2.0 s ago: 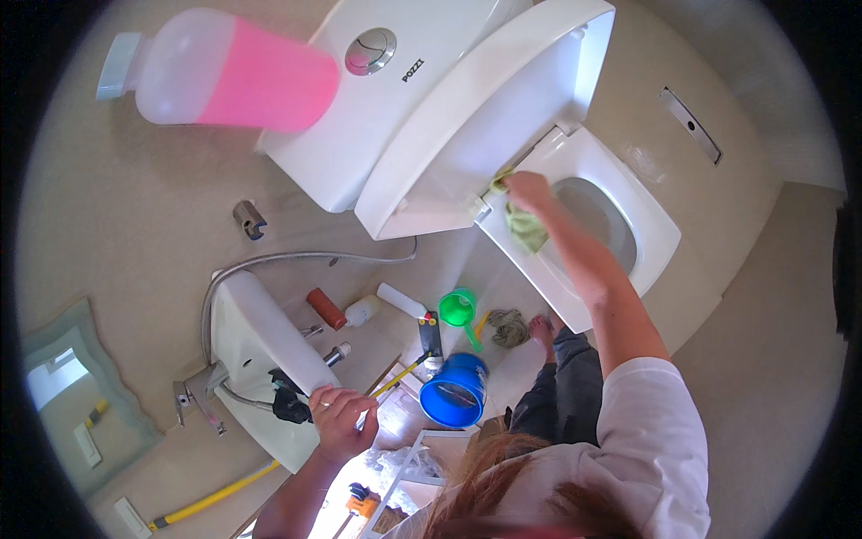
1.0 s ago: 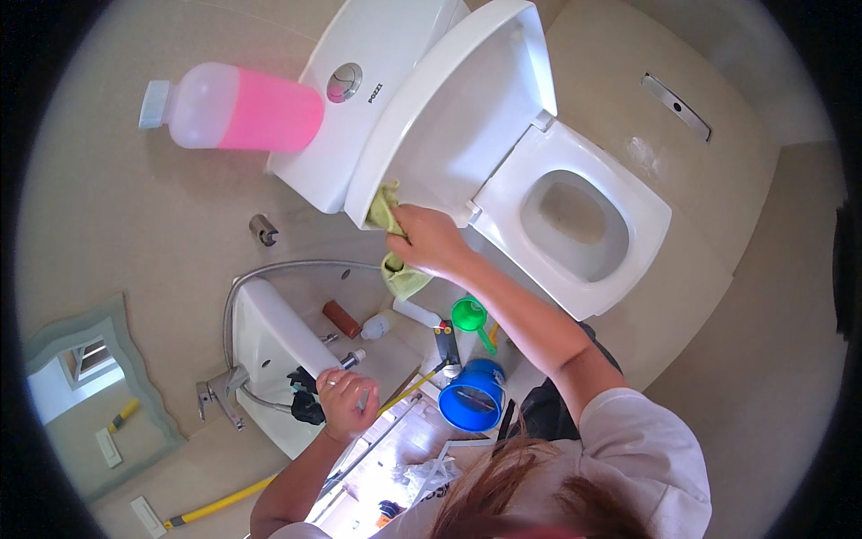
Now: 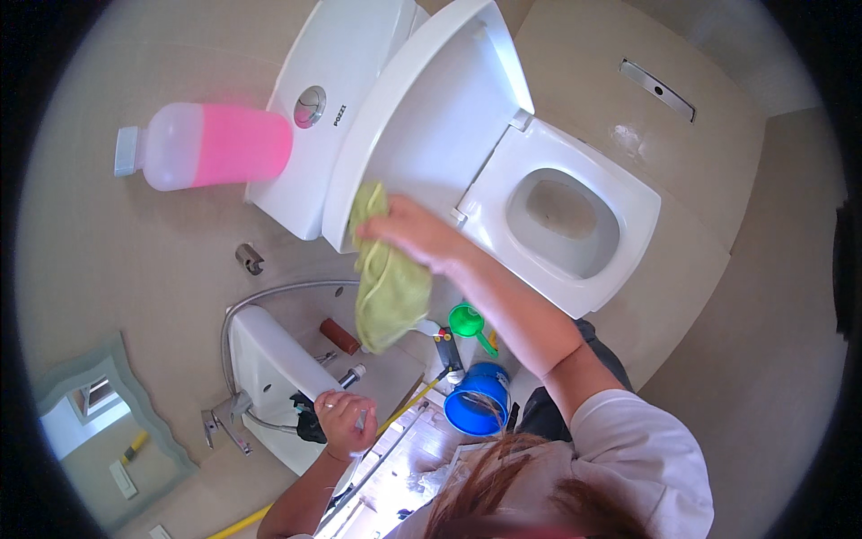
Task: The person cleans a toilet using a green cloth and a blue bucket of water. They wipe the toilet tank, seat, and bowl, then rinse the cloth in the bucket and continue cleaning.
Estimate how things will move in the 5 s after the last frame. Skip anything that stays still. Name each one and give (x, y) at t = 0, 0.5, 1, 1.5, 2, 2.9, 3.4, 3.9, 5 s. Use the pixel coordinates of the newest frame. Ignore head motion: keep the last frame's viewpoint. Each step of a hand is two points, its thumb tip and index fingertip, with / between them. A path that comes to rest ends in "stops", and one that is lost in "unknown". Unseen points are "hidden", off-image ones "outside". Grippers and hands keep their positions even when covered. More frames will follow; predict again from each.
green cloth: (388, 283) (525, 110) (371, 235) (483, 313) (405, 240) (380, 187) (417, 215) (465, 99) (605, 200)
right hand: (360, 226)/(356, 224) (494, 24)/(495, 51) (351, 229)/(349, 198) (430, 248)/(450, 254) (380, 219)/(359, 190) (392, 208)/(364, 179) (391, 185)/(367, 158) (445, 46)/(457, 46) (637, 161)/(619, 167)

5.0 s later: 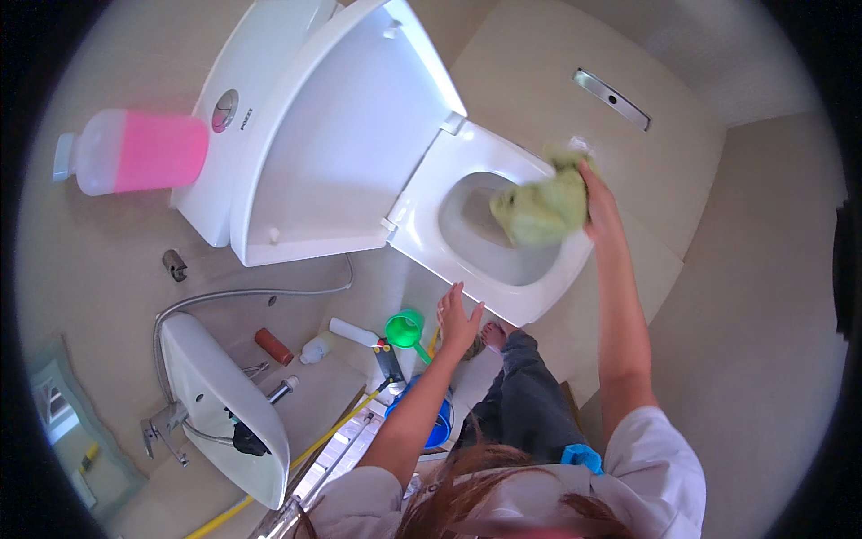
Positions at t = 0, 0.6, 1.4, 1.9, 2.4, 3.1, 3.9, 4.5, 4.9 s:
green cloth: (545, 206) (410, 216) (644, 284) (601, 278) (434, 183) (343, 141) (378, 245) (424, 347) (470, 213)
white toilet lid: (343, 141) (343, 141) (343, 141) (343, 141) (343, 141) (334, 96) (354, 132) (345, 131) (340, 136)
white toilet seat: (490, 222) (490, 222) (504, 223) (489, 238) (417, 148) (370, 128) (391, 153) (380, 141) (375, 146)
left hand: (484, 308)/(461, 284) (419, 307)/(399, 294) (521, 329)/(527, 278) (428, 354)/(458, 294) (338, 250)/(345, 213) (278, 206)/(263, 169) (294, 212)/(268, 183) (284, 178)/(261, 148) (272, 183)/(247, 156)
right hand: (582, 165)/(563, 171) (414, 250)/(413, 223) (657, 280)/(654, 274) (622, 286)/(606, 269) (466, 187)/(451, 165) (306, 226)/(308, 180) (374, 259)/(371, 246) (429, 341)/(419, 337) (479, 214)/(471, 198)

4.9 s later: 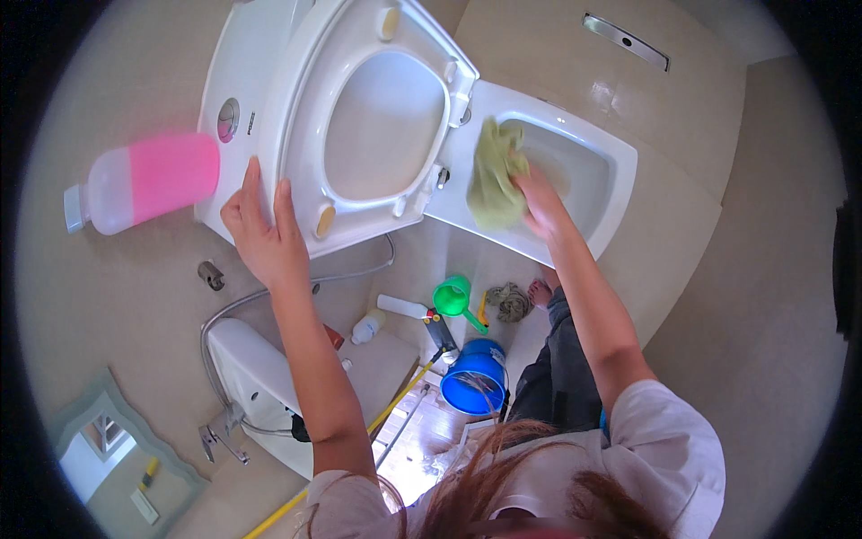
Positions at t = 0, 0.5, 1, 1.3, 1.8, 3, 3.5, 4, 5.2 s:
green cloth: (496, 175) (461, 100) (442, 79) (408, 34) (378, 26) (408, 205) (420, 307) (394, 264) (406, 264)
white toilet lid: (343, 121) (341, 124) (348, 122) (339, 122) (340, 122) (349, 131) (346, 135) (333, 142) (311, 165)
left hand: (282, 183)/(252, 162) (278, 203)/(251, 185) (292, 204)/(261, 184) (293, 204)/(260, 186) (294, 207)/(262, 188) (284, 197)/(262, 179) (371, 292)/(374, 279) (364, 244)/(351, 240) (373, 248)/(355, 242)
right hand: (505, 175)/(494, 160) (454, 108)/(450, 93) (431, 71)/(435, 51) (404, 52)/(397, 26) (341, 98)/(324, 58) (384, 257)/(377, 224) (420, 301)/(411, 289) (449, 180)/(465, 178) (451, 173)/(458, 178)

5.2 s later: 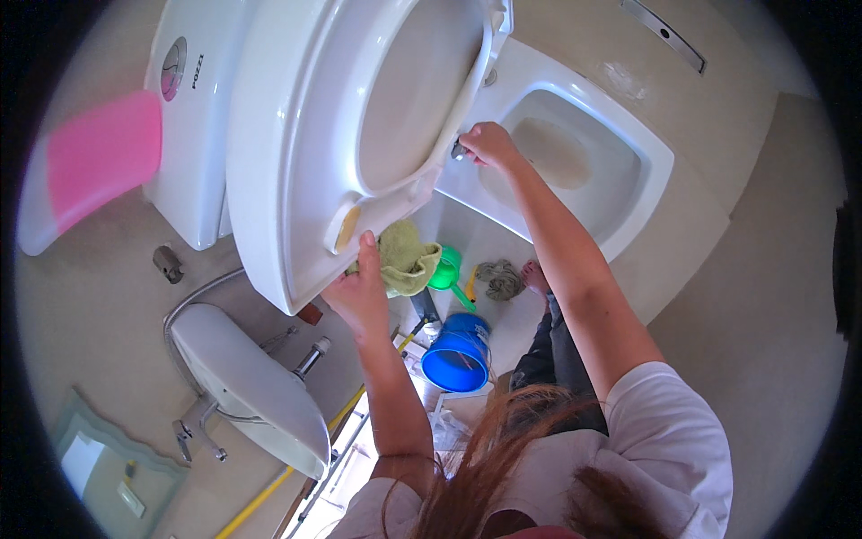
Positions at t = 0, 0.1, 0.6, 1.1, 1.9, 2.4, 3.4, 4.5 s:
green cloth: (405, 259) (399, 255) (383, 253) (377, 242) (368, 240) (368, 239) (397, 260) (559, 307)
white toilet lid: (290, 128) (283, 133) (278, 124) (279, 115) (298, 101) (278, 113) (313, 131) (583, 151)
white toilet seat: (404, 94) (400, 98) (391, 95) (394, 91) (395, 89) (391, 89) (424, 103) hidden
left hand: (365, 236)/(343, 226) (359, 234)/(339, 223) (346, 230)/(324, 219) (336, 218)/(321, 210) (326, 216)/(311, 207) (328, 213)/(307, 204) (370, 238)/(326, 228) (559, 273)/(552, 258)
right hand: (460, 143)/(466, 149) (457, 145)/(461, 142) (448, 164)/(455, 140) (481, 146)/(482, 137) (463, 149)/(464, 144) (448, 146)/(454, 142) (446, 154)/(455, 146) (693, 210)/(677, 204)

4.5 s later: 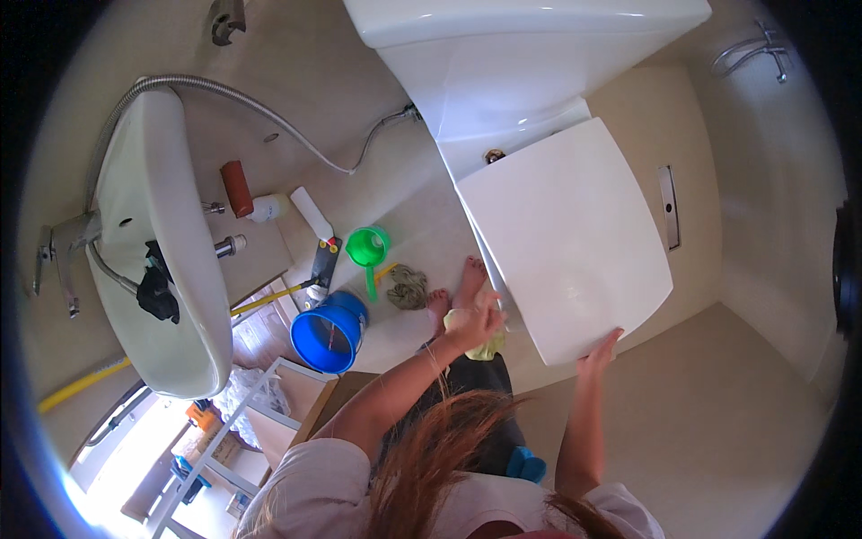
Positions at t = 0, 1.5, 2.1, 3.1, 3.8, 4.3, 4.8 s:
green cloth: (482, 340) (473, 251) (437, 216) (439, 186) (443, 195) (434, 187) (427, 187)
white toilet lid: (566, 239) (568, 248) (560, 243) (554, 228) (549, 234) (541, 229) (540, 228)
left hand: (499, 313)/(498, 298) (459, 187)/(474, 182) (457, 177)/(442, 175) (479, 165)/(462, 169) (489, 168)/(462, 177) (483, 167)/(456, 172) (472, 154)/(448, 163)
right hand: (622, 329)/(607, 319) (613, 335)/(593, 322) (609, 332)/(589, 320) (537, 180)/(539, 174) (499, 159)/(518, 151) (500, 153)/(509, 154) (592, 267)/(608, 260)

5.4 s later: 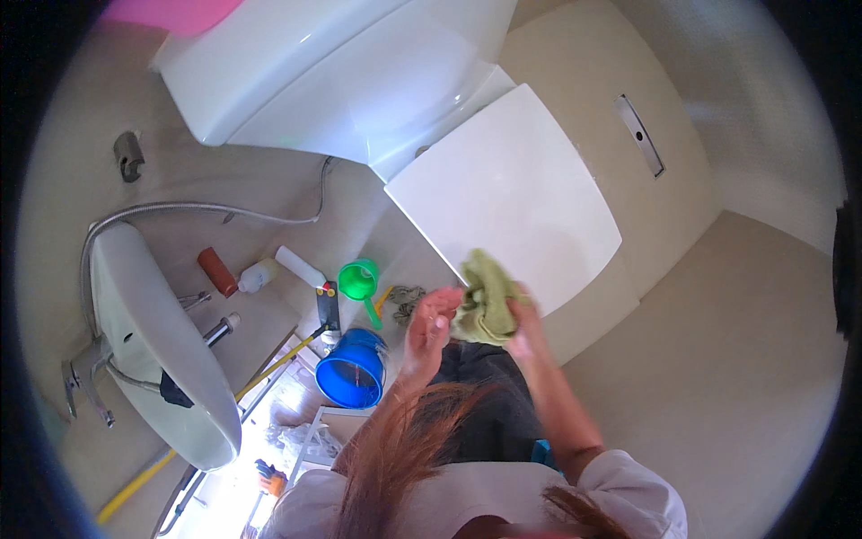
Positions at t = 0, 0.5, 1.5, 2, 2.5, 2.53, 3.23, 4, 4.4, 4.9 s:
green cloth: (486, 299) (499, 161) (530, 346) (516, 359) (477, 332) (482, 334) (500, 336) (556, 330) (565, 321) (512, 307)
white toilet lid: (504, 199) (504, 199) (518, 220) (497, 169) (425, 55) (426, 58) (446, 81) (422, 77) (407, 78) (407, 78)
left hand: (435, 310)/(444, 287) (415, 332)/(415, 323) (452, 304)/(470, 302) (349, 266)/(367, 260) (267, 148)/(299, 123) (266, 150)/(299, 123) (519, 298)/(529, 254) (328, 84)/(325, 30) (329, 161)/(244, 133) (506, 296)/(507, 273)
right hand: (511, 298)/(505, 283) (482, 173)/(505, 150) (539, 339)/(540, 312) (521, 343)/(512, 335) (491, 310)/(479, 311) (494, 311)/(482, 313) (505, 307)/(496, 309) (553, 304)/(544, 308) (562, 299)/(557, 288) (507, 319)/(508, 298)

